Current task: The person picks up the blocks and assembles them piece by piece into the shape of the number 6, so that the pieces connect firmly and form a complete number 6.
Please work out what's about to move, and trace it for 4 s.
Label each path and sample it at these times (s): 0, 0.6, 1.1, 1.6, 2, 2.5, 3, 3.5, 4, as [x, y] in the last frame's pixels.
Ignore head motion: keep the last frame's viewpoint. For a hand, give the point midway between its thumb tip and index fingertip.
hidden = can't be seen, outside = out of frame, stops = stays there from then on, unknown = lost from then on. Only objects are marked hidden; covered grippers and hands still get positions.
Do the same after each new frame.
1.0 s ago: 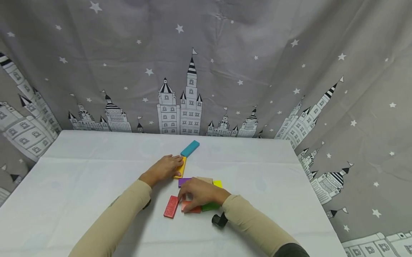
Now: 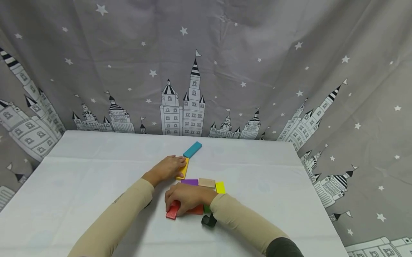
right hand: [164, 214] [161, 214] [157, 211] [157, 205] [158, 203] [158, 203] [159, 202] [160, 201] [167, 200]

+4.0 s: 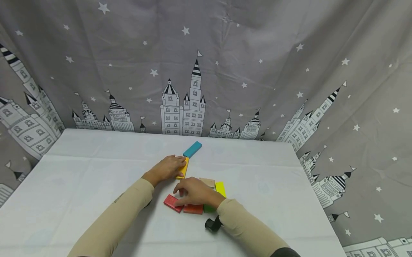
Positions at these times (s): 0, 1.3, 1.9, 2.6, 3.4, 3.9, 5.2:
right hand: [167, 199] [183, 203] [184, 207] stops

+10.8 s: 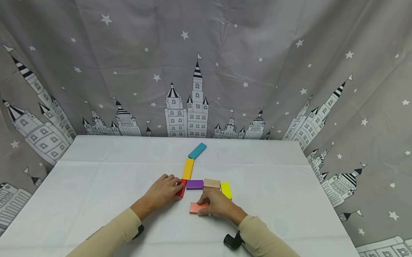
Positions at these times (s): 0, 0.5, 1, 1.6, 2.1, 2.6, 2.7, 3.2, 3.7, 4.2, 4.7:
salmon pink block: [198, 208] [198, 209] [198, 208] [199, 208] [199, 209] [199, 209] [199, 209] [198, 208] [196, 209] [194, 211] [191, 212]
left hand: [175, 192] [175, 193] [176, 185] stops
right hand: [190, 208] [190, 208] [190, 208] [190, 208] [190, 208] [191, 209] [191, 209] [187, 208] [185, 210] [185, 211] [181, 213]

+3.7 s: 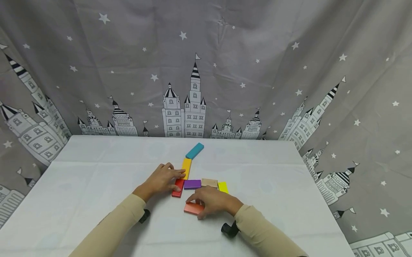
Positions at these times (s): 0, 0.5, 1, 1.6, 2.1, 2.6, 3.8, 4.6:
salmon pink block: [194, 208] [192, 210] [189, 211] [183, 212] [180, 211] [178, 209] stops
right hand: [183, 210] [183, 211] [179, 213] [173, 213] [170, 212] [168, 210] stops

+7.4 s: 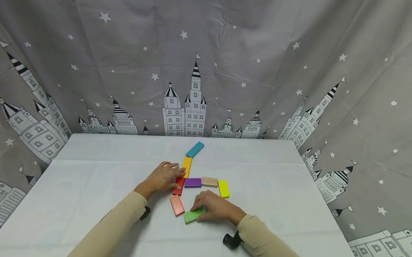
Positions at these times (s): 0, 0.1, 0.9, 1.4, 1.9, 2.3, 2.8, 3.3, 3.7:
bright yellow block: [223, 189] [223, 189] [223, 189] [223, 189] [223, 189] [224, 190] [222, 194] [218, 201] [215, 204]
right hand: [186, 215] [185, 216] [184, 216] [187, 212] [209, 190] [215, 189] [215, 192] [209, 199] [204, 202]

